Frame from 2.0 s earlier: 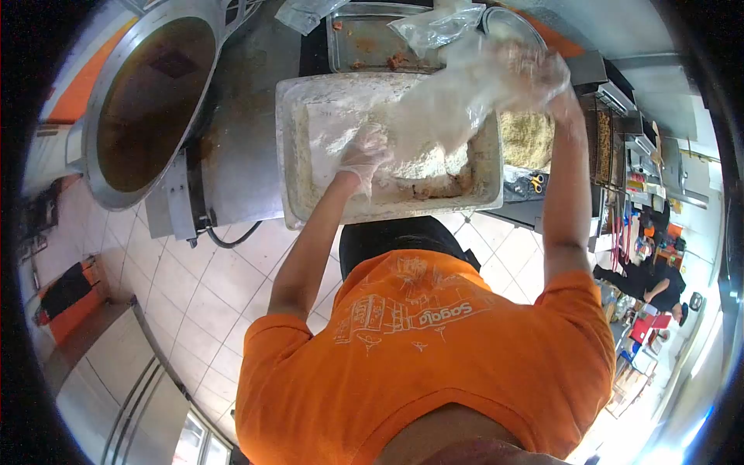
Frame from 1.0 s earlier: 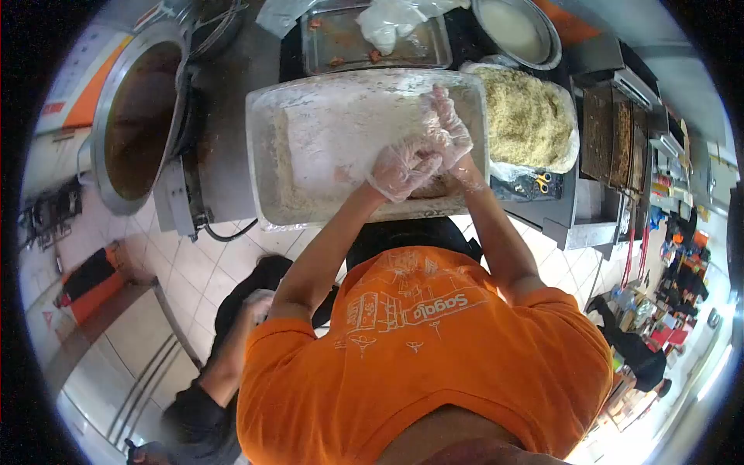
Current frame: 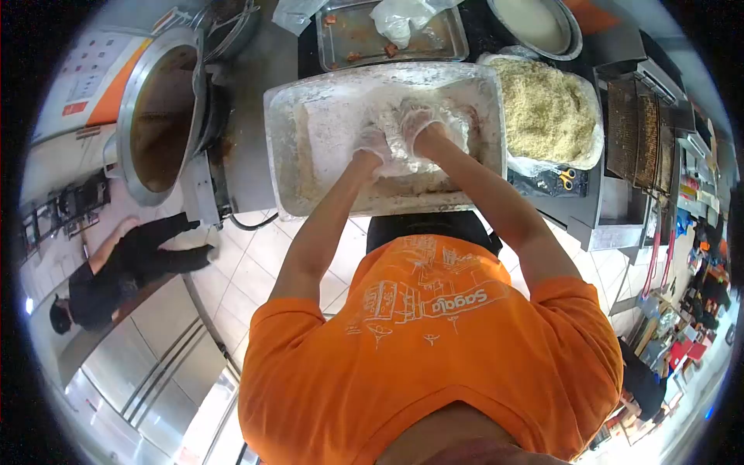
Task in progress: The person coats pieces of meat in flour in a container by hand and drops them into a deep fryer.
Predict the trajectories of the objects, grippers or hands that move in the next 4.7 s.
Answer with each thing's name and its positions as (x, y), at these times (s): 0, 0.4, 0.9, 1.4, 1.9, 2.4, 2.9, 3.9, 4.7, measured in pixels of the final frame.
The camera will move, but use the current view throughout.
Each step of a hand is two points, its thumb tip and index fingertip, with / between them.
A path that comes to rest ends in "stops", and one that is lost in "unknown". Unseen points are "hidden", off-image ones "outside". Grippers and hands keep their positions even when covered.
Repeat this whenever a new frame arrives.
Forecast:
flour-coated meat pieces: (395, 130) (396, 158) (354, 158) (347, 138) (356, 149) (333, 142) (365, 147) (350, 156) (362, 160)
left hand: (389, 141)/(381, 124) (387, 172)/(381, 162) (345, 167)/(341, 159) (335, 133)/(331, 125) (354, 161)/(349, 147) (321, 139)/(317, 123) (362, 135)/(360, 123) (336, 162)/(324, 149) (366, 171)/(355, 156)
right hand: (412, 132)/(407, 119) (401, 129)/(392, 117) (382, 124)/(381, 111) (362, 110)/(361, 97) (362, 144)/(361, 129) (353, 133)/(348, 121) (373, 135)/(376, 130) (387, 167)/(384, 157) (358, 146)/(351, 139)

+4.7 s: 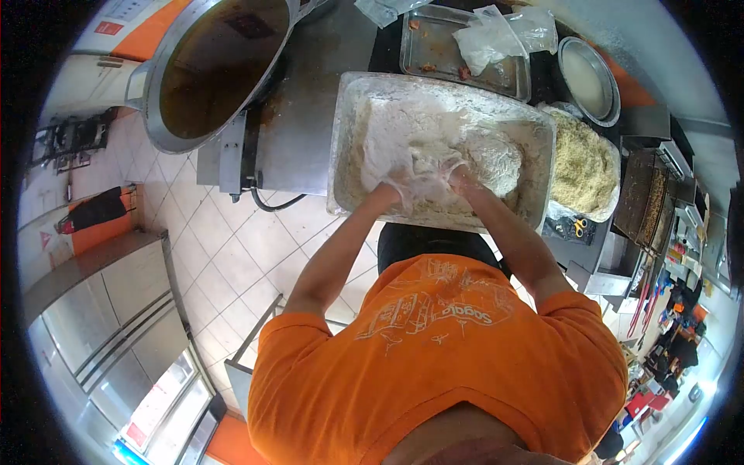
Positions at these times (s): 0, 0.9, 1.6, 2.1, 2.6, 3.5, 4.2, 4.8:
flour-coated meat pieces: (425, 169) (403, 172) (406, 154) (404, 161) (397, 159) (403, 157) (405, 161) (418, 150)
left hand: (427, 180)/(414, 163) (379, 173)/(377, 164) (408, 165)/(409, 155) (398, 184)/(390, 177) (394, 156)/(393, 156) (383, 160)/(385, 157) (395, 174)/(396, 177) (423, 161)/(419, 142)
right hand: (429, 154)/(420, 146) (431, 161)/(428, 154) (430, 160)/(429, 149) (416, 198)/(413, 187) (402, 159)/(397, 156) (430, 171)/(430, 166) (403, 173)/(402, 176) (419, 158)/(416, 143)

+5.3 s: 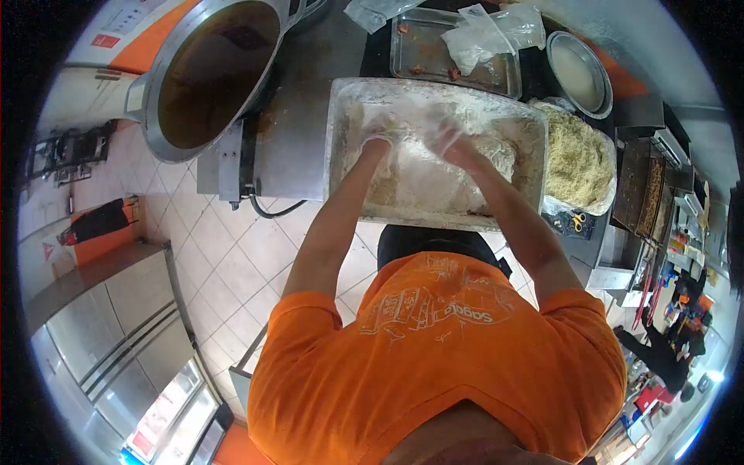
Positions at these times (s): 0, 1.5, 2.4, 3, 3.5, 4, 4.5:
flour-coated meat pieces: (407, 137) (403, 163) (390, 168) (383, 162) (372, 145) (381, 167) (390, 163)
left hand: (398, 121)/(390, 111) (402, 167)/(398, 167) (388, 182)/(384, 175) (385, 169)/(376, 158) (372, 147)/(368, 137) (379, 182)/(371, 176) (393, 170)/(385, 166)
right hand: (429, 128)/(426, 116) (411, 169)/(413, 167) (398, 180)/(395, 175) (393, 169)/(393, 167) (385, 143)/(383, 135) (386, 175)/(387, 172) (397, 170)/(397, 167)

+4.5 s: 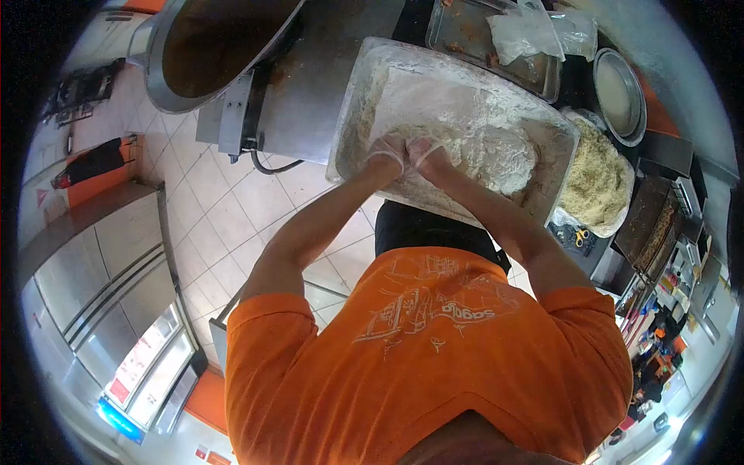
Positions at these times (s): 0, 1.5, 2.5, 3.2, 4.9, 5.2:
flour-coated meat pieces: (407, 139) (428, 112) (415, 144) (414, 132) (442, 110) (446, 115)
left hand: (409, 148)/(401, 141) (421, 110)/(414, 109) (397, 142)/(395, 138) (405, 128)/(401, 125) (445, 100)/(451, 102) (444, 114)/(441, 105)
right hand: (414, 149)/(415, 145) (435, 123)/(435, 123) (432, 162)/(430, 155) (431, 146)/(430, 135) (443, 103)/(435, 96) (455, 113)/(456, 97)

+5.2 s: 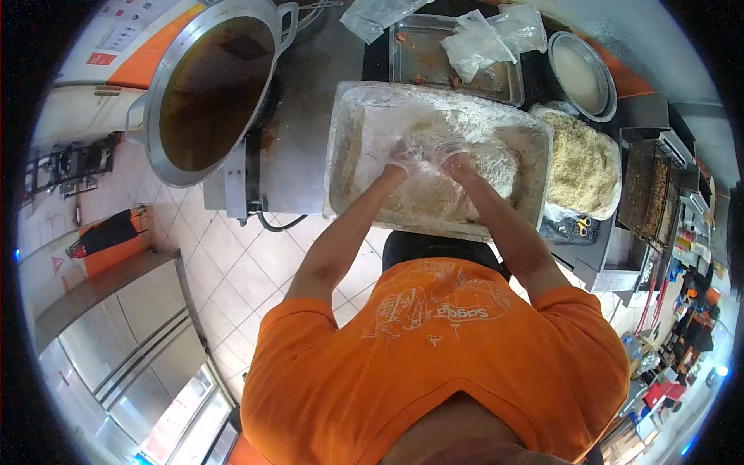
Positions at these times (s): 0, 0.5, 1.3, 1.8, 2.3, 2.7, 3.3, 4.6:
flour-coated meat pieces: (423, 146) (405, 165) (406, 162) (407, 162) (394, 166) (400, 159) (410, 155) (417, 158)
left hand: (421, 146)/(418, 138) (375, 164)/(371, 157) (405, 163)/(412, 164) (403, 165)/(398, 150) (380, 169)/(376, 161) (393, 155)/(392, 152) (374, 157)/(373, 149) (380, 155)/(369, 145)
right hand: (428, 143)/(427, 128) (439, 171)/(439, 162) (405, 170)/(400, 168) (407, 167)/(405, 161) (419, 148)/(413, 130) (418, 137)/(413, 120) (445, 156)/(437, 137) (490, 151)/(481, 137)

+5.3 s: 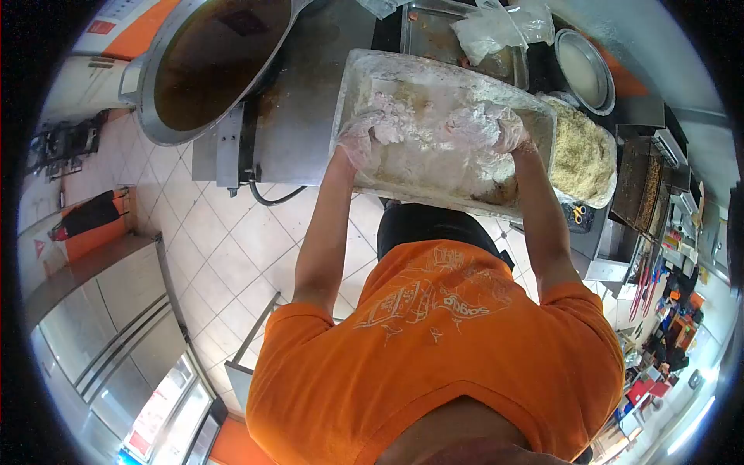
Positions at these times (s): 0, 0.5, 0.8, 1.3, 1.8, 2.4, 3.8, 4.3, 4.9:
flour-coated meat pieces: (428, 126) (422, 127) (408, 132) (432, 150) (430, 139) (423, 152) (410, 124) (412, 119) (417, 113)
left hand: (383, 115)/(390, 105) (379, 115)/(371, 105) (407, 145)/(402, 135) (433, 159)/(426, 150) (429, 148)/(420, 139) (417, 171)/(415, 162) (387, 110)/(377, 98) (393, 118)/(386, 107) (382, 117)/(391, 102)
right hand: (479, 134)/(475, 111) (479, 121)/(467, 118) (419, 124)/(422, 114) (437, 160)/(438, 158) (437, 142)/(437, 137) (436, 169)/(436, 161) (436, 135)/(436, 129) (444, 127)/(441, 118) (449, 122)/(442, 108)

